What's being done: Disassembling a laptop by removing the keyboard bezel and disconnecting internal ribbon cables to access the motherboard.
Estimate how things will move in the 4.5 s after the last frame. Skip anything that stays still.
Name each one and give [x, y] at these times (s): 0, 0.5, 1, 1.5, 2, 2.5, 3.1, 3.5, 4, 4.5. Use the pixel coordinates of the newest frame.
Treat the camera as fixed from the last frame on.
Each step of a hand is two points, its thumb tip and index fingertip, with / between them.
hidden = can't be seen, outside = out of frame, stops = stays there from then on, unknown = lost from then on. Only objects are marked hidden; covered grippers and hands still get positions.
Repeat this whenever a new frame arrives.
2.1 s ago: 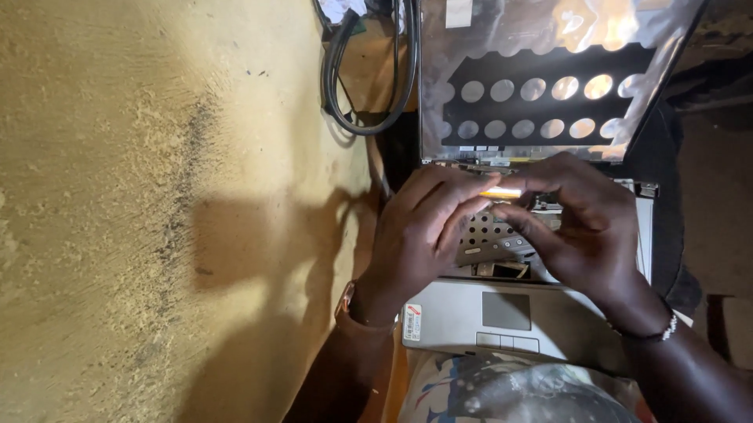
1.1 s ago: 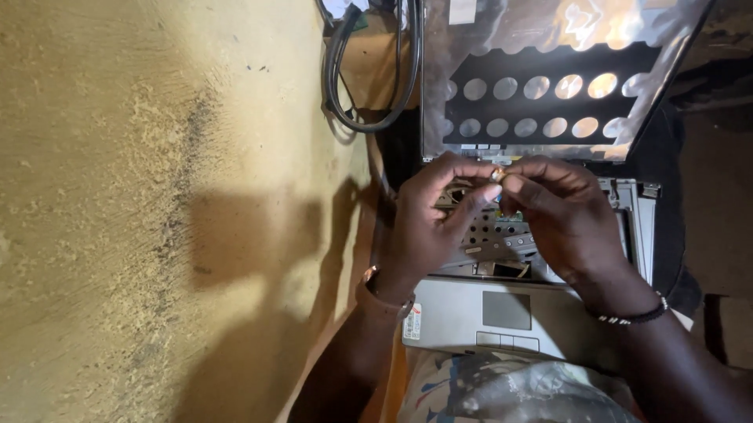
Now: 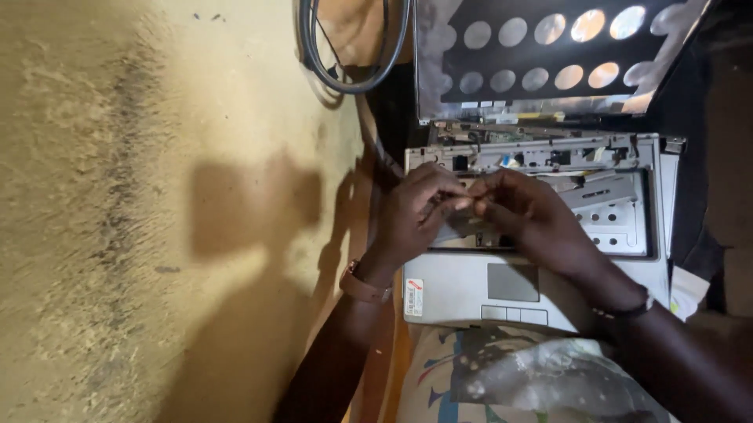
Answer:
amber ribbon cable with connector: [469, 196] [467, 194] [471, 197] [478, 202] [471, 199] [475, 188] [525, 172] [507, 148] [455, 148] [462, 131]
left hand: [468, 202]/[471, 196] [451, 185]/[466, 192] [463, 203]/[466, 190] [474, 211]/[477, 193] [462, 198]/[468, 197] [467, 191]/[474, 182] [439, 139]/[466, 108] [450, 187]/[477, 162] [430, 154]/[440, 139] [465, 135]/[458, 136]
right hand: [476, 211]/[468, 202] [480, 201]/[480, 205] [485, 209]/[481, 198] [489, 205]/[497, 218] [479, 211]/[479, 203] [483, 197]/[480, 195] [528, 160]/[531, 170] [519, 130]/[517, 131] [470, 133]/[474, 137] [465, 127]/[466, 135]

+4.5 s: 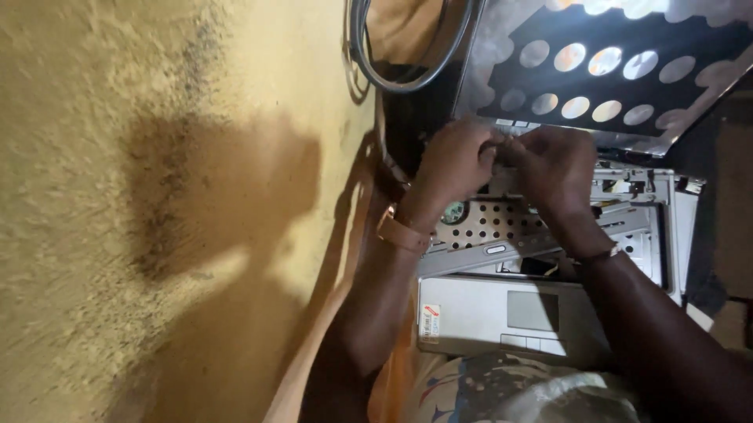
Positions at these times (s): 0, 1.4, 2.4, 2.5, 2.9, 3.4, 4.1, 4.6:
amber ribbon cable with connector: [500, 143] [535, 168] [531, 206] [531, 207] [541, 205] stops
left hand: [503, 148]/[493, 147] [511, 134]/[503, 139] [486, 150]/[480, 156] [489, 150]/[481, 155] [507, 154]/[493, 167] stops
right hand: [506, 139]/[504, 147] [518, 173]/[510, 147] [537, 219]/[520, 183] stops

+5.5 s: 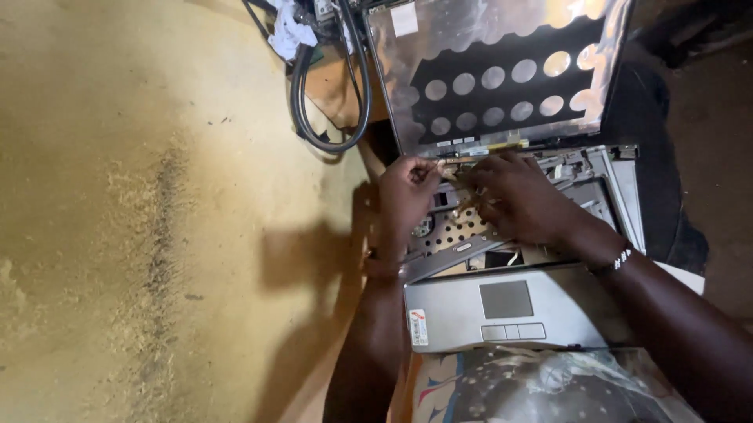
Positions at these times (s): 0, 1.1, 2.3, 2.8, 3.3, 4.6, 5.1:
amber ribbon cable with connector: [454, 186] [472, 210] [490, 227] stops
silver laptop palm rest bezel with touchpad: [515, 269] [515, 269] [521, 259] [524, 278] [528, 275] [540, 249] [542, 248]
left hand: [438, 174]/[433, 172] [458, 192]/[461, 191] [412, 185]/[405, 178] [415, 185]/[416, 177] [415, 163]/[404, 170] [422, 158]/[409, 153] [423, 159]/[413, 145]
right hand: [479, 211]/[467, 194] [488, 218]/[482, 212] [610, 163]/[624, 172] unknown

